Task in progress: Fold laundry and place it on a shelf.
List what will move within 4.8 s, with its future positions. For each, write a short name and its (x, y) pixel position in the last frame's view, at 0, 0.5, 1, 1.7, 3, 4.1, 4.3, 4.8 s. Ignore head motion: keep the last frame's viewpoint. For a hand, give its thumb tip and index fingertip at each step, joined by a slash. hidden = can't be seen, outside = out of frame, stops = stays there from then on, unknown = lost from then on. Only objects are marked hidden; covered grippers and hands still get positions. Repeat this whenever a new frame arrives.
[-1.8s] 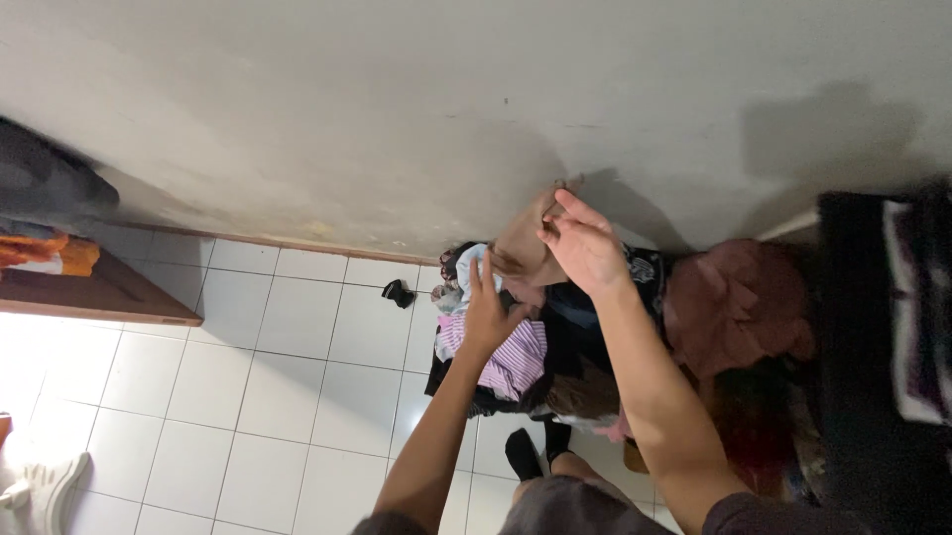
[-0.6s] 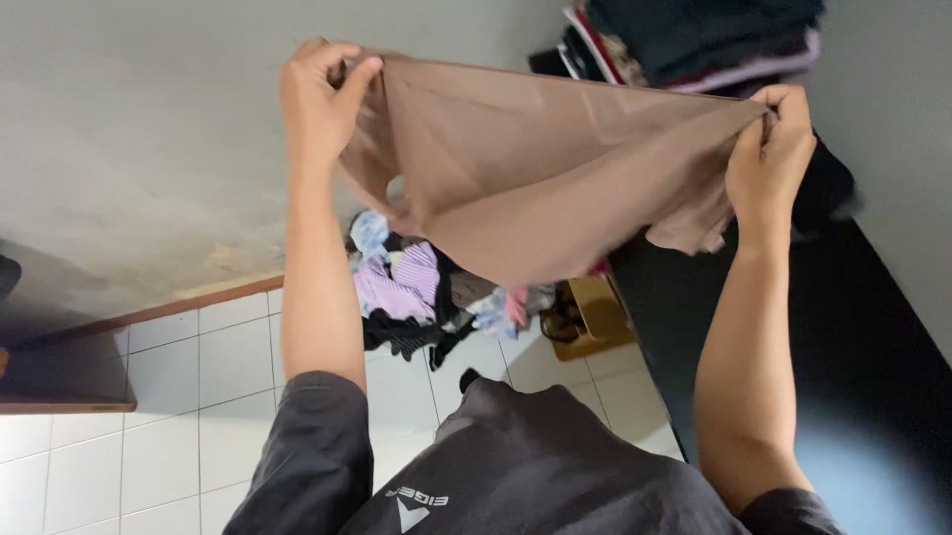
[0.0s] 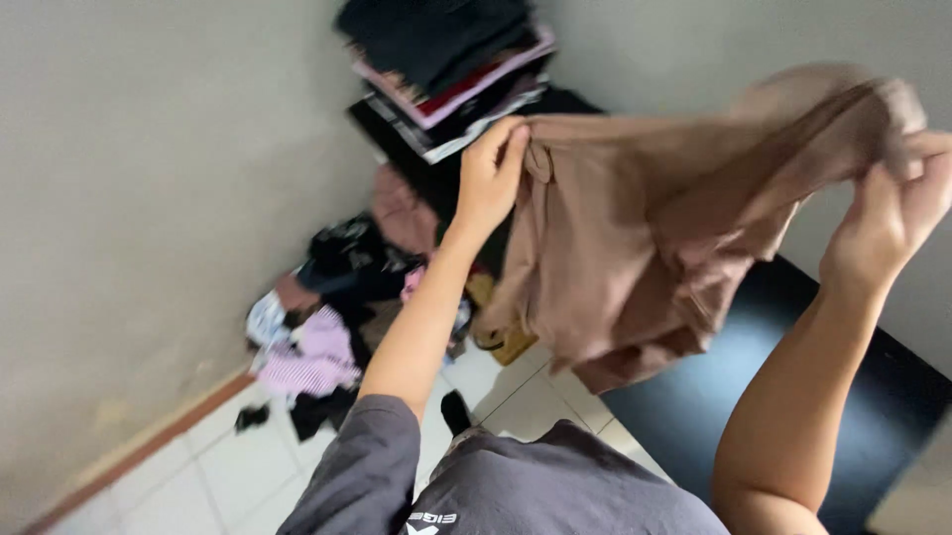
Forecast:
dusty pink-brown scarf: (654, 230) (767, 354) (778, 297) (782, 272) (888, 204) (786, 230) (763, 218) outside
left hand: (521, 130)/(523, 124) (780, 289)/(761, 284) (737, 171)/(757, 161) (825, 150)/(842, 147) (705, 131)/(737, 116) (689, 145)/(697, 143) (682, 81)/(694, 99) (704, 11)/(713, 27)
right hand: (880, 176)/(900, 160) (791, 317)/(810, 265) (943, 260)/(949, 260) (849, 297)/(855, 292) outside (850, 307)/(823, 334) (842, 291)/(821, 297) outside

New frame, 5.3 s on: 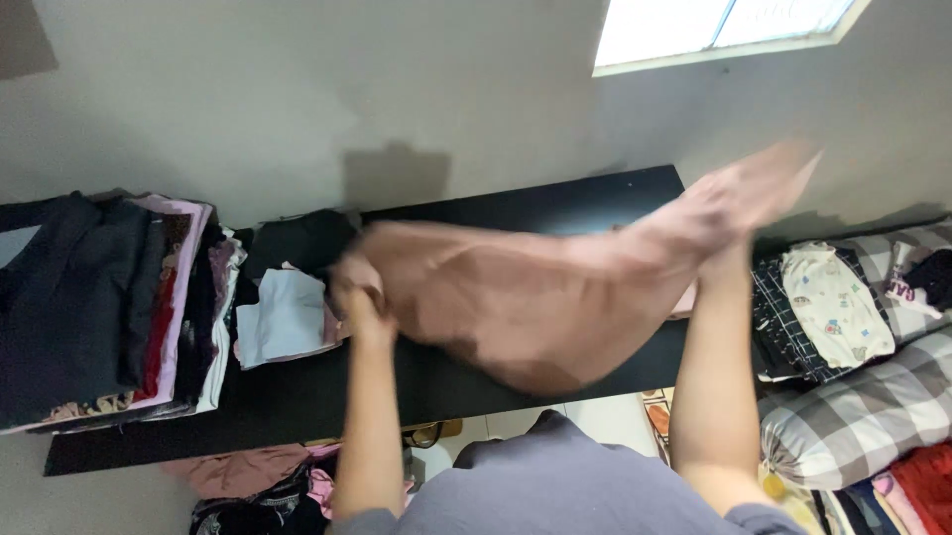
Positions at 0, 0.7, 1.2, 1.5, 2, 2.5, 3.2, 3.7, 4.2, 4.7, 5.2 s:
dusty pink-brown scarf: (550, 297) (557, 301) (497, 174) (524, 268) (531, 279) (509, 288) (531, 282) (536, 286) (541, 291) (525, 271) (538, 288)
left hand: (353, 266)/(361, 267) (452, 268)/(474, 272) (314, 263)/(315, 253) (299, 318)/(300, 288) (295, 252)/(301, 237) (429, 299)/(444, 271) (397, 306)/(381, 271) (417, 342)/(435, 296) (425, 298)/(443, 299) (356, 281)/(379, 268) (442, 327)/(436, 324)
right hand: (737, 228)/(707, 189) (555, 306)/(545, 299) (768, 124)/(772, 106) (774, 193)/(767, 197) (727, 160)/(731, 167) (520, 254)/(519, 240) (466, 297)/(466, 290) (456, 314)/(446, 306) (455, 295)/(448, 289) (473, 307)/(455, 303) (449, 296)/(444, 291)

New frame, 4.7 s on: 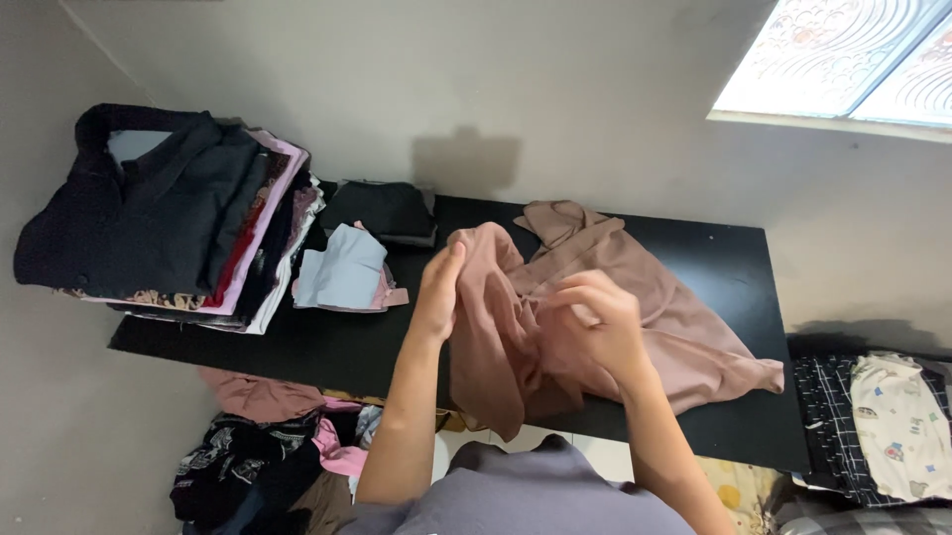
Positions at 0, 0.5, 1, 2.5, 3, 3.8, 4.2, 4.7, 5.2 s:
dusty pink-brown scarf: (625, 297) (631, 319) (636, 325) (617, 348) (610, 347) (644, 329) (644, 330) (627, 317) (597, 321)
left hand: (455, 245)/(478, 240) (521, 319)/(514, 314) (499, 310)/(488, 320) (533, 305)/(537, 298) (525, 299)/(530, 301) (528, 296)/(532, 292) (530, 297)/(535, 288) (490, 310)/(492, 304) (286, 301)/(288, 294)
right hand: (562, 313)/(548, 302) (538, 293)/(536, 286) (553, 285)/(551, 276) (564, 305)/(566, 289) (552, 312)/(549, 307) (541, 291)/(538, 280) (541, 288)/(541, 281) (503, 333)/(517, 323) (502, 359)/(524, 338)

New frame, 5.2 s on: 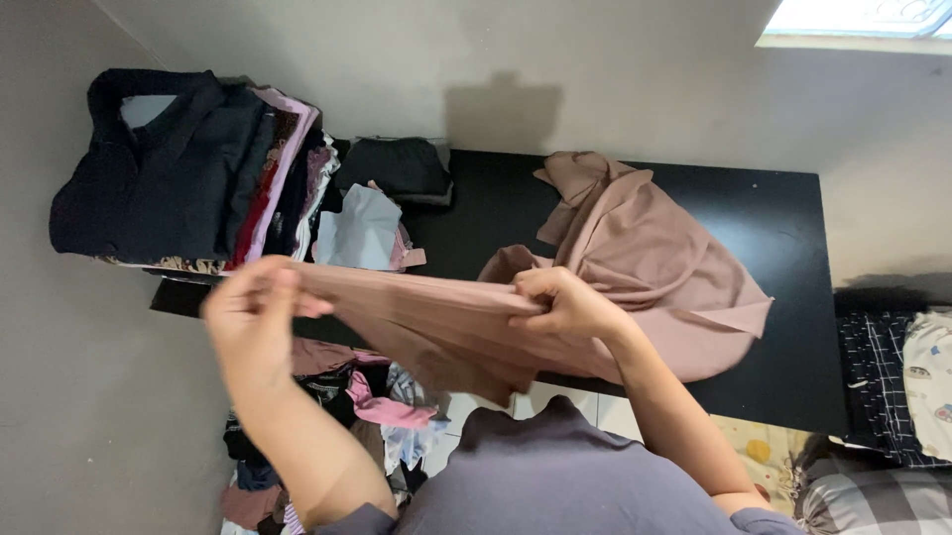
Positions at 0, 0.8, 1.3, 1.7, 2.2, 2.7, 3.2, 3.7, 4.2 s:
dusty pink-brown scarf: (617, 290) (469, 322) (506, 252) (492, 248) (611, 237) (611, 249) (598, 243) (606, 276) (568, 259)
right hand: (516, 328)/(540, 306) (598, 297)/(601, 288) outside (846, 270)/(837, 269) (693, 278)/(692, 261) (836, 288)/(833, 277) (808, 338)/(801, 334) (755, 324)/(751, 318) (696, 296)/(696, 288)

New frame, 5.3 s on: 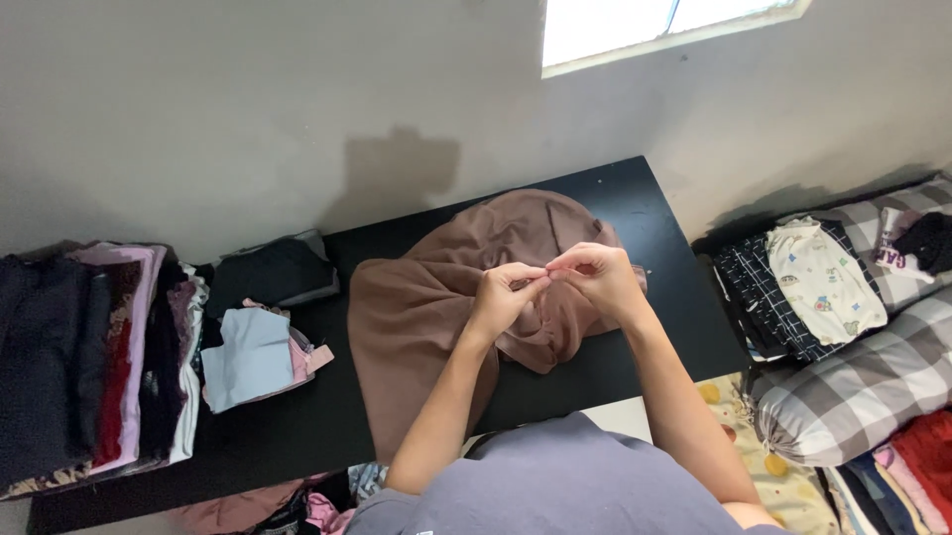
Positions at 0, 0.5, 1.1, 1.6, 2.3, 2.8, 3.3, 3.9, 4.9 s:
dusty pink-brown scarf: (469, 290) (501, 283) (483, 294) (489, 261) (529, 262) (504, 305) (510, 295) (520, 299) (523, 299)
left hand: (546, 282)/(548, 274) (489, 274)/(490, 273) (147, 327)/(137, 312) (186, 83)/(170, 87) (27, 308)/(27, 306) (442, 229)/(439, 224) (465, 245)/(467, 236) (467, 249)/(466, 236) (472, 250)/(475, 241)
right hand: (553, 273)/(549, 265) (588, 261)/(586, 251) (897, 213)/(896, 209) (927, 57)/(895, 51) (764, 198)/(760, 188) (471, 245)/(467, 236) (473, 241)/(468, 228) (477, 240)/(476, 231) (482, 244)/(477, 230)

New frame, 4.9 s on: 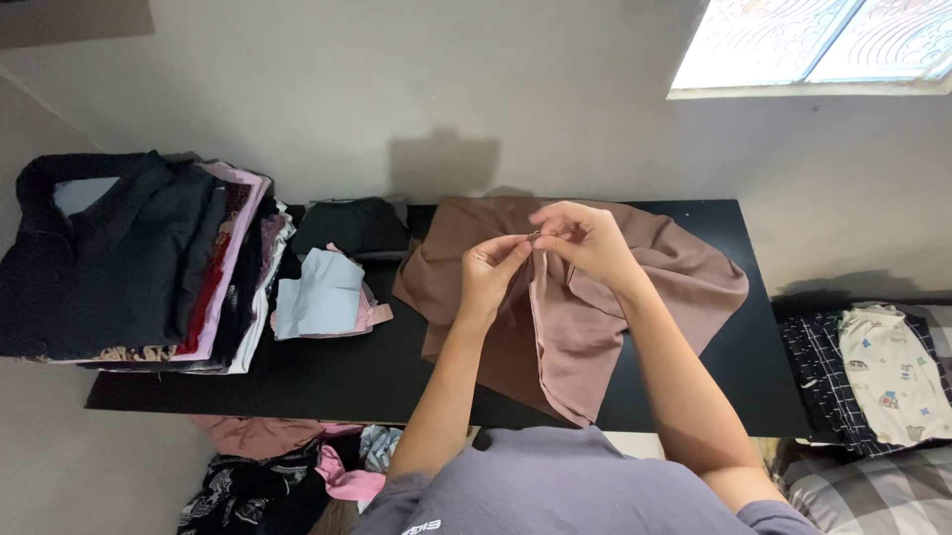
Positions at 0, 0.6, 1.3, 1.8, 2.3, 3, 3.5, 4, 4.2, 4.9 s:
dusty pink-brown scarf: (565, 305) (570, 263) (572, 292) (588, 232) (590, 240) (623, 233) (605, 333) (570, 354) (572, 340) (552, 341)
left hand: (526, 247)/(530, 238) (561, 362)/(538, 336) (357, 234)/(302, 222) (280, 164)/(211, 144) (307, 195)/(243, 194) (234, 244)/(232, 230) (376, 451)/(383, 407) (373, 340)/(369, 322) (383, 293)/(380, 278) (426, 291)/(423, 277)
right hand: (536, 243)/(535, 227) (675, 140)/(666, 138) outside unknown

